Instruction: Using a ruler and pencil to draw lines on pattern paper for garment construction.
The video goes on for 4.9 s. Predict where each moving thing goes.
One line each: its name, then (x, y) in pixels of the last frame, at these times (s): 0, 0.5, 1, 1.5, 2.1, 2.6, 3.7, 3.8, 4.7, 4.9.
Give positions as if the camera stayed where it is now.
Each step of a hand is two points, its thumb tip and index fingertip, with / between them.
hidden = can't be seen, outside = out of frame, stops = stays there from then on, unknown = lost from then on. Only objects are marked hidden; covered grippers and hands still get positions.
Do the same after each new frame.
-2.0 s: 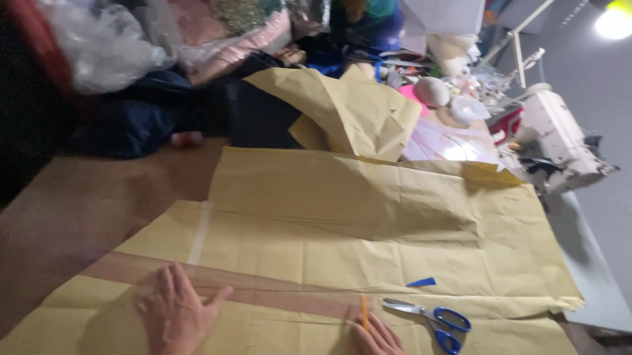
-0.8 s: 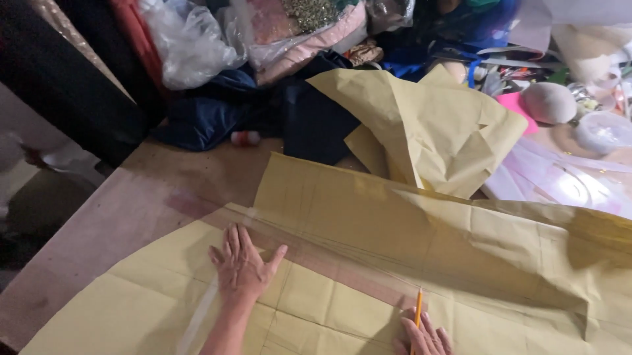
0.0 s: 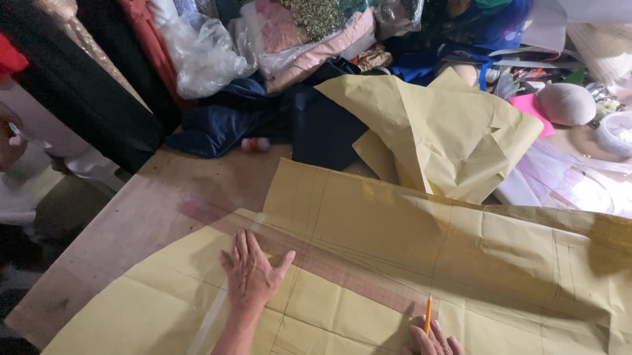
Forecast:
orange pencil: (428, 321) (429, 321) (428, 322) (424, 336) (423, 337) (422, 334) (427, 330) stops

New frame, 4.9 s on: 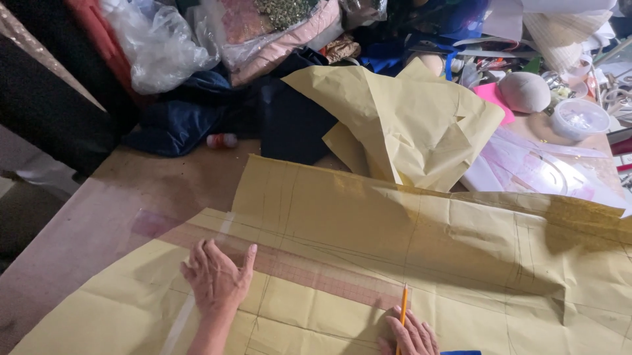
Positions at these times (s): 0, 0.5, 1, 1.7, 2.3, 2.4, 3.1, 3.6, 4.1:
left hand: (252, 247)/(210, 242) (250, 248)/(208, 243) (252, 248)/(211, 245) (251, 247)/(212, 239) (257, 249)/(214, 232) stops

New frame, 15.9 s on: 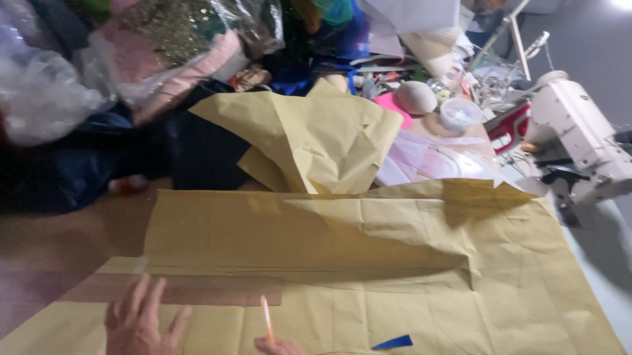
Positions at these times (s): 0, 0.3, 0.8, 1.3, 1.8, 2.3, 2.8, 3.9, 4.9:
long translucent pink ruler: (128, 290) (154, 287) (152, 289) (131, 305) (136, 325) (118, 331) (114, 329) (126, 321) (128, 321)
orange pencil: (269, 323) (299, 306) (297, 319) (294, 347) outside outside (320, 354) (295, 335) (295, 335)
large yellow pattern paper with drawn lines: (281, 304) (281, 304) (281, 304) (272, 319) (265, 337) (274, 339) (283, 334) (276, 328) (276, 328)
left hand: (191, 312)/(165, 280) (258, 345)/(243, 293) (262, 344)/(243, 289) (258, 354)/(233, 304) outside/(223, 328) outside/(213, 336) outside/(221, 325) outside/(220, 316) outside/(221, 316)
right hand: (268, 353)/(262, 334) (275, 351)/(283, 321) (278, 346)/(283, 321) outside/(281, 334) outside outside outside/(307, 346) outside/(282, 329) outside/(283, 330)

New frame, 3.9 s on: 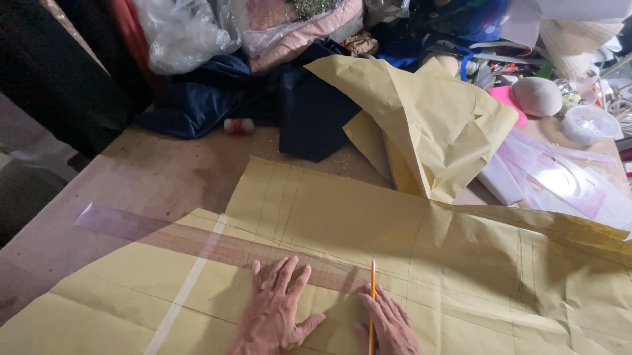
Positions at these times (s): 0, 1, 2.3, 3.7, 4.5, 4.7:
left hand: (324, 314)/(307, 267) (322, 314)/(307, 266) (324, 314)/(308, 267) (285, 272)/(246, 240) (270, 266)/(215, 238) (270, 267)/(216, 239)

